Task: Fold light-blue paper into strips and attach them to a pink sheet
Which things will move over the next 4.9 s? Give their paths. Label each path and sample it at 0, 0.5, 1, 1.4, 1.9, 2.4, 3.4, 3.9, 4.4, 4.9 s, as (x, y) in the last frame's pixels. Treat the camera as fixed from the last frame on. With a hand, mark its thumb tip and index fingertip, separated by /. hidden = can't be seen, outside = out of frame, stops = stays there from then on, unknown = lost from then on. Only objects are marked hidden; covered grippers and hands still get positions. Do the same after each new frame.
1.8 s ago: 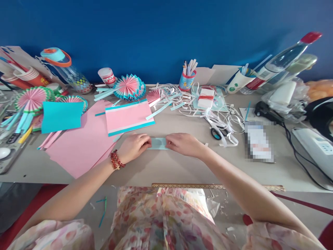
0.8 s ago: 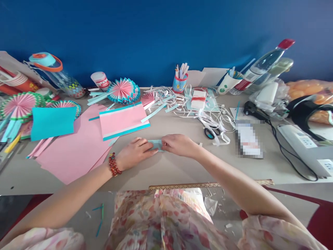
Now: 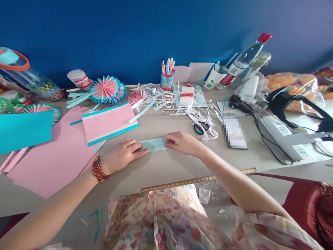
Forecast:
light-blue paper strip: (153, 144) (153, 144) (153, 144) (154, 144) (156, 144) (151, 144) (151, 145) (162, 130) (159, 155) (155, 160)
left hand: (138, 153)/(149, 151) (138, 152)/(148, 151) (139, 153)/(148, 151) (148, 159)/(152, 152) (153, 169)/(157, 150) (147, 169)/(148, 148) (129, 161)/(130, 152) (153, 147)/(161, 136) (150, 156)/(157, 152) (151, 156)/(150, 158)
right hand: (168, 144)/(170, 146) (168, 144)/(169, 146) (168, 145)/(169, 147) (168, 146)/(169, 145) (169, 152)/(165, 142) (170, 167)/(167, 146) (158, 149)/(160, 153) (163, 148)/(158, 140) (171, 153)/(168, 150) (166, 157)/(164, 154)

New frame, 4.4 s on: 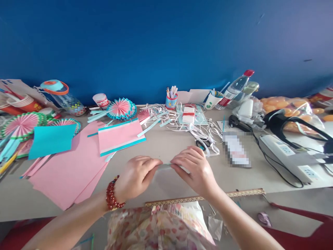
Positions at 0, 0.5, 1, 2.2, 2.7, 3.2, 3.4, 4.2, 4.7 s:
light-blue paper strip: (164, 167) (161, 171) (159, 174) (160, 174) (161, 170) (154, 162) (153, 164) (149, 163) (149, 162)
left hand: (156, 167)/(162, 164) (157, 167)/(156, 169) (157, 168)/(153, 172) (146, 165)/(145, 171) (145, 164)/(145, 166) (145, 168)/(146, 170) (145, 170)/(146, 173) (143, 161)/(142, 164) (143, 159)/(142, 161)
right hand: (175, 165)/(172, 162) (170, 169)/(168, 166) (167, 170)/(169, 174) (190, 162)/(189, 170) (180, 164)/(178, 165) (164, 166)/(163, 169) (161, 169)/(160, 171) (155, 162)/(157, 161) (155, 160)/(158, 161)

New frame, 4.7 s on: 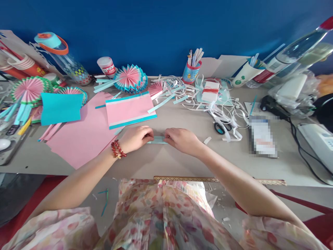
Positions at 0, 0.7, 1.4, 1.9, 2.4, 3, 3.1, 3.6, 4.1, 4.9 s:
right hand: (165, 138)/(168, 139) (167, 137)/(168, 138) (166, 139)/(168, 139) (166, 138)/(167, 138) (166, 138)/(168, 139) (167, 138)/(168, 139) (168, 138)/(169, 139) (168, 137)/(170, 137) (172, 138)/(172, 139) (173, 139)/(173, 140)

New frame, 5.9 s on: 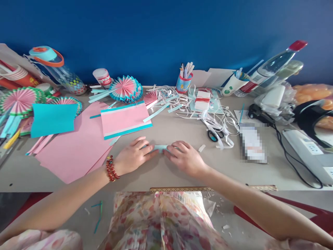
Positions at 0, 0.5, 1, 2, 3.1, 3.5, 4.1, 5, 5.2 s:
light-blue paper strip: (159, 148) (161, 148) (161, 149) (163, 148) (163, 148) (163, 148) (160, 150) (162, 149) (160, 155)
left hand: (147, 154)/(159, 152) (143, 174)/(150, 152) (143, 168)/(152, 151) (163, 175)/(169, 153) (164, 180)/(169, 153) (164, 180)/(169, 153) (140, 176)/(145, 155) (148, 148)/(149, 152) (145, 154)/(146, 159)
right hand: (171, 155)/(165, 153) (173, 158)/(163, 152) (178, 158)/(164, 149) (180, 147)/(180, 147) (184, 157)/(175, 152) (191, 154)/(182, 148) (175, 153)/(171, 150) (176, 152)/(174, 154) (176, 156)/(173, 157)

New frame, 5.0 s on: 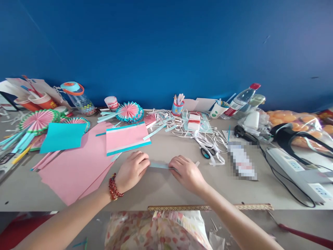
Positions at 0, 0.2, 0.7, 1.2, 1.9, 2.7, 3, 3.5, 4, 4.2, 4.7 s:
light-blue paper strip: (160, 165) (158, 171) (155, 174) (152, 171) (152, 172) (152, 172) (151, 172) (153, 172) (154, 173) stops
left hand: (147, 164)/(148, 168) (144, 170)/(144, 175) (145, 174)/(145, 178) (144, 168)/(141, 171) (144, 169)/(140, 171) (143, 169)/(139, 169) (143, 169)/(141, 169) (143, 173)/(153, 173) stops
right hand: (172, 168)/(171, 170) (172, 172)/(170, 174) (166, 178)/(163, 179) (161, 172)/(164, 174) (160, 172)/(164, 174) (161, 171)/(163, 173) (161, 172)/(164, 174) (161, 172)/(166, 174) (166, 172)/(169, 175) (169, 172)/(173, 174) (171, 173)/(175, 175)

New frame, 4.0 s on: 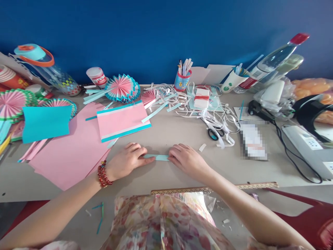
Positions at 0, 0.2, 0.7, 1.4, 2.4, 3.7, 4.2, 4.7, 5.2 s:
light-blue paper strip: (156, 158) (156, 157) (158, 157) (158, 157) (165, 158) (160, 158) (163, 158) (161, 152) (166, 152)
left hand: (143, 158)/(154, 159) (142, 158)/(154, 159) (143, 158)/(155, 158) (143, 157)/(155, 158) (160, 182)/(169, 159) (136, 167)/(142, 155) (148, 182)/(153, 154) (148, 169)/(151, 150) (154, 155)/(158, 149)
right hand: (169, 157)/(172, 159) (172, 156)/(176, 158) (175, 157)/(179, 158) (177, 157)/(180, 158) (186, 160)/(182, 157) (186, 171)/(179, 159) (191, 169)/(182, 157) (203, 153)/(198, 143) (233, 113)/(226, 116)

